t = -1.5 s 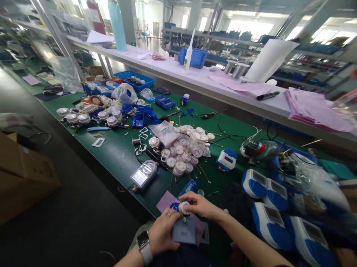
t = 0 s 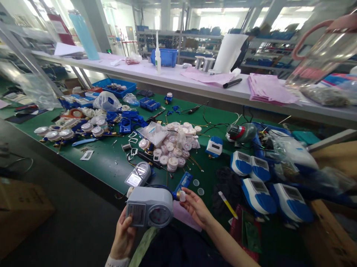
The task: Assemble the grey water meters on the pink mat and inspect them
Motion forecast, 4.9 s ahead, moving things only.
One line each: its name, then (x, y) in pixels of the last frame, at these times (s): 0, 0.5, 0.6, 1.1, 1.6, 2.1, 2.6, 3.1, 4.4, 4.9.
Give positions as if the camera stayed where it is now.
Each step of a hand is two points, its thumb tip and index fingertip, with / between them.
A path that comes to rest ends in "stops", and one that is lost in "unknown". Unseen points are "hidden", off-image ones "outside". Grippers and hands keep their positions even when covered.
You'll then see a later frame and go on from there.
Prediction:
grey water meter: (150, 207) (156, 210) (161, 209) (172, 222) (179, 205) (188, 199) (187, 195) stops
grey water meter: (138, 175) (138, 175) (138, 175) (138, 175) (138, 175) (138, 175) (140, 177) hidden (140, 191) (145, 191)
white plastic cap: (131, 192) (134, 191) (145, 189) (172, 209) (174, 181) hidden hidden hidden hidden hidden
white plastic cap: (196, 182) (196, 182) (196, 182) (196, 182) (196, 182) (208, 188) (220, 193) (175, 191) hidden hidden
white plastic cap: (201, 191) (201, 191) (201, 191) (201, 191) (207, 195) (215, 198) (224, 203) (175, 201) hidden hidden
left hand: (131, 215)/(133, 201) (142, 218)/(135, 202) (153, 222)/(146, 201) (163, 232)/(171, 211) (174, 206)/(172, 191) (187, 185)/(183, 185) (145, 168)/(139, 164) unknown
right hand: (186, 196)/(183, 190) (180, 204)/(177, 197) (179, 210)/(178, 197) (177, 229)/(178, 208) (200, 197)/(196, 189) (198, 187)/(196, 182) (223, 194)/(218, 190) (176, 192)/(180, 189) (148, 192)/(152, 197) (157, 193)/(159, 197)

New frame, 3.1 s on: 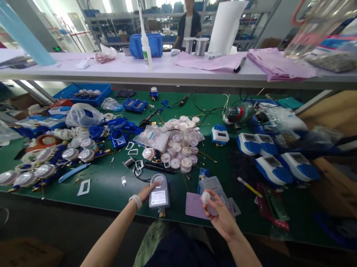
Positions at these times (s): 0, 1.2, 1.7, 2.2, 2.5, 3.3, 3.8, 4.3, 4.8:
grey water meter: (215, 190) (215, 190) (215, 190) (215, 190) (215, 190) (215, 190) (215, 190) (213, 194) (212, 198)
grey water meter: hidden (163, 208) (168, 205) (163, 199) (168, 207) (172, 222) (173, 210) (167, 197) (165, 191)
white plastic cap: (205, 197) hidden hidden (203, 209) (183, 196) hidden hidden hidden hidden
white plastic cap: (212, 210) hidden hidden hidden hidden hidden (185, 199) hidden hidden
right hand: (208, 199)/(206, 192) (176, 208)/(179, 209) (184, 204)/(186, 206) (199, 196)/(200, 196) (181, 185)/(182, 185) (169, 202)/(172, 207) (178, 176)/(177, 173) (211, 182)/(214, 181) (212, 186)/(209, 187)

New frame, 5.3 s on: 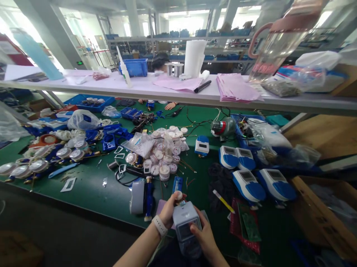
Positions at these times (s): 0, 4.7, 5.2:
grey water meter: (186, 226) (176, 191) (176, 191)
shallow cardboard box of plastic bags: (329, 211) hidden outside
left hand: (178, 191)/(184, 196) outside (259, 264)/(260, 266)

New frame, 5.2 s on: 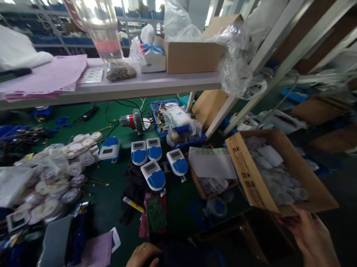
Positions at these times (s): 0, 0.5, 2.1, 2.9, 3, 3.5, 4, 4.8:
shallow cardboard box of plastic bags: (276, 172) (249, 166) (198, 167) stops
white sticker sheet: hidden hidden (79, 236) outside outside outside outside outside
left hand: (156, 259)/(161, 257) (170, 223)/(174, 219) (81, 246)/(94, 230) outside outside outside outside outside
right hand: (287, 203)/(293, 205) (264, 194)/(267, 195) unknown

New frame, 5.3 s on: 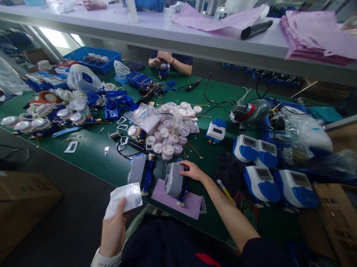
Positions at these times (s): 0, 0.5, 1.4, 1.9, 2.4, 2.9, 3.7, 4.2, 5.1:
white sticker sheet: (124, 200) (126, 197) (122, 197) (120, 198) (112, 200) (101, 206) (102, 205) stops
left hand: (123, 198)/(125, 193) (125, 196)/(127, 191) (119, 198)/(127, 187) (118, 197)/(125, 187) (106, 200)/(109, 193) (93, 207)/(95, 200) (94, 207)/(96, 198) (93, 206)/(94, 198) (96, 204)/(98, 197)
right hand: (179, 174)/(177, 164) (178, 175)/(178, 165) (134, 188)/(133, 183) (129, 189)/(130, 184) (142, 164)/(147, 164) (146, 159)/(149, 161) (147, 159)/(149, 160) (145, 166)/(149, 157) (144, 160)/(146, 158)

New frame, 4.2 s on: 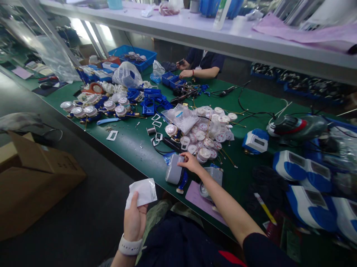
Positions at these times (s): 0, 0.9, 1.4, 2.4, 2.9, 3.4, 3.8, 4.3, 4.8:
grey water meter: (214, 179) (214, 179) (214, 179) (214, 179) (211, 180) (221, 186) (201, 182) (173, 167) (174, 168)
grey water meter: (175, 170) (176, 170) (180, 170) (182, 169) (183, 169) (197, 178) (168, 175) (157, 166) (158, 166)
white sticker sheet: (142, 193) (143, 192) (145, 190) (240, 185) stops
right hand: (177, 164)/(180, 155) (175, 158)/(176, 156) (190, 150)/(187, 145) (250, 187)/(260, 188) (206, 175)/(222, 171) (225, 178)/(222, 176) (208, 174)/(202, 173) (176, 161)/(175, 161) (190, 169)/(190, 166)

